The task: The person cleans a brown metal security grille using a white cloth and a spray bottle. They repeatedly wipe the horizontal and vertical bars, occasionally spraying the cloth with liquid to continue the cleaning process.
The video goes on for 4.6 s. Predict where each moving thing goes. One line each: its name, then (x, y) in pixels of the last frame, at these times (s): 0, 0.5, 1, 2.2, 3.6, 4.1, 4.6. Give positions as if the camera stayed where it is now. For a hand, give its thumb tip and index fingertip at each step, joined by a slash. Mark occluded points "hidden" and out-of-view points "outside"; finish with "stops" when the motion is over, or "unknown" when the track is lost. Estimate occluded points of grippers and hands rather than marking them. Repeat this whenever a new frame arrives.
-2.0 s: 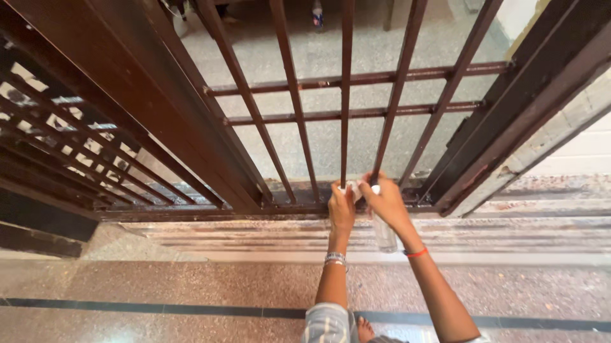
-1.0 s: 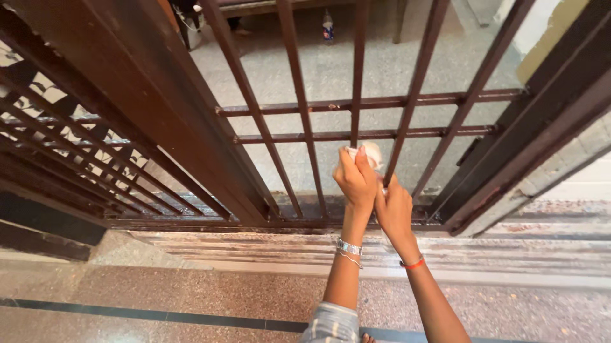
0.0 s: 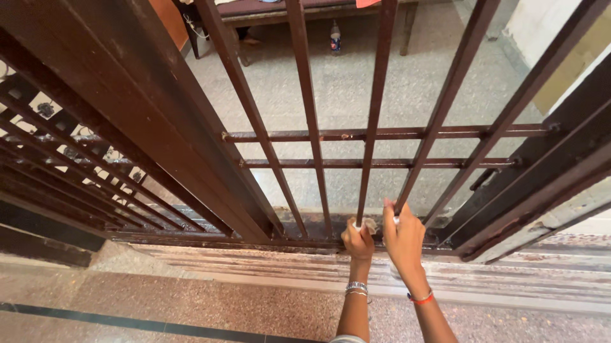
white cloth: (366, 225) (366, 225) (371, 221) (367, 212) (370, 184) (365, 225) (364, 232)
left hand: (364, 222)/(356, 215) (364, 223)/(357, 216) (370, 213)/(369, 210) (373, 198)/(370, 207) (378, 169)/(379, 183) (373, 211)/(372, 220) (370, 221)/(370, 225)

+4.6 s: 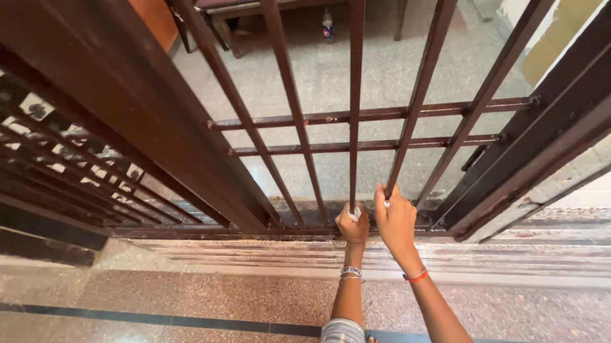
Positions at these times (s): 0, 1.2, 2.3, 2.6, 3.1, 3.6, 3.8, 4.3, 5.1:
white cloth: (354, 213) (354, 178) (351, 190) (364, 161) (363, 167) (359, 188) (360, 214) (343, 211) (361, 164)
left hand: (359, 203)/(359, 207) (361, 162)/(358, 170) (360, 205)/(344, 182) (359, 163)/(350, 153) (358, 169)/(347, 159) (355, 192)/(343, 183) (355, 218)/(344, 206) (348, 228)/(347, 206) (356, 164)/(345, 162)

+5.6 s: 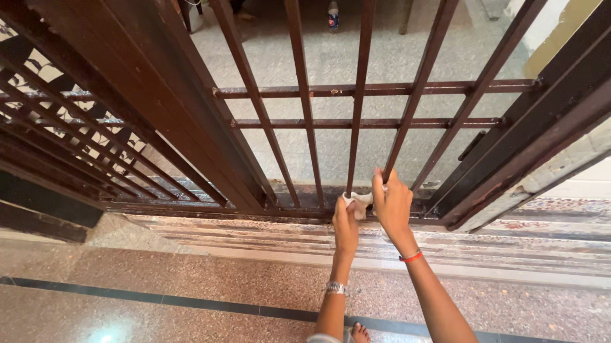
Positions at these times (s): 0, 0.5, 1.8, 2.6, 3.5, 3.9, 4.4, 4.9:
white cloth: (357, 202) (353, 180) (366, 189) (362, 196) (363, 143) (361, 208) (363, 150) (360, 174)
small clear spray bottle: hidden hidden (402, 339) (417, 158) (396, 162) stops
left hand: (352, 207)/(351, 196) (350, 185)/(342, 173) (361, 183)/(357, 180) (358, 191)/(351, 188) (358, 135)/(355, 138) (353, 205)/(352, 193) (360, 160)/(350, 141) (357, 178)/(357, 169)
right hand: (377, 173)/(378, 174) (377, 176)/(379, 175) (379, 317)/(379, 304) (408, 168)/(415, 146) (387, 169)/(395, 150) stops

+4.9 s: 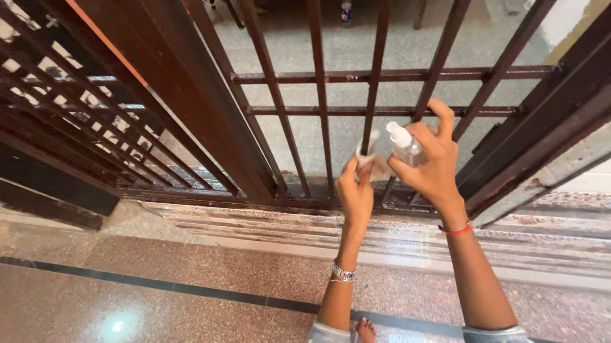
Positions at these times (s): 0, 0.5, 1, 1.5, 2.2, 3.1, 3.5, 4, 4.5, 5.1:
white cloth: (370, 160) (372, 186) (377, 133) (371, 164) (375, 178) (374, 124) (374, 193) (380, 136) (372, 158) (375, 195)
left hand: (367, 164)/(368, 155) (370, 189)/(363, 178) (372, 142)/(368, 130) (369, 167)/(372, 158) (372, 177)/(371, 167) (375, 137)/(369, 125) (365, 188)/(365, 186) (376, 142)/(370, 132) (367, 172)/(361, 147) (371, 193)/(367, 183)

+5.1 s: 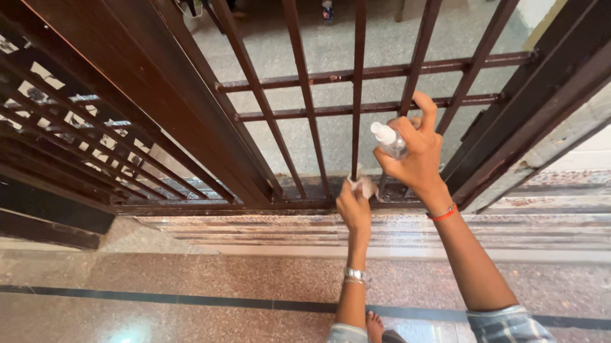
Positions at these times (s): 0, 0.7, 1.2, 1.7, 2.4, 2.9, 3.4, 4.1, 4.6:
white cloth: (362, 187) (360, 178) (357, 149) (345, 140) (352, 155) (359, 186) (355, 111) (358, 116) (362, 170)
left hand: (358, 186)/(353, 176) (358, 177)/(354, 171) (359, 159)/(353, 141) (357, 149)/(351, 149) (358, 160)/(348, 153) (355, 184)/(348, 178) (365, 119)/(356, 113) (366, 118)/(357, 117) (360, 170)/(348, 167)

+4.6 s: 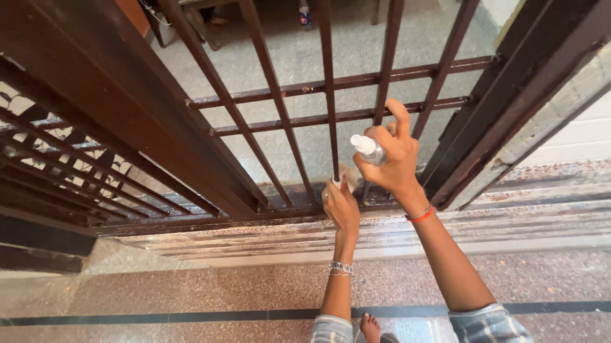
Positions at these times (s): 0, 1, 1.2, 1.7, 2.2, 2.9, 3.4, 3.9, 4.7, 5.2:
white cloth: (345, 179) (340, 141) (346, 182) (338, 131) (346, 189) (346, 200) (335, 145) (334, 157) (336, 134) (339, 183)
left hand: (343, 179)/(331, 177) (342, 141)/(336, 140) (344, 179)/(336, 179) (341, 126)/(336, 124) (349, 189)/(337, 182) (337, 203)/(333, 189) (334, 155)/(326, 146) (332, 166)/(323, 156) (335, 144)/(328, 132) (338, 187)/(329, 180)

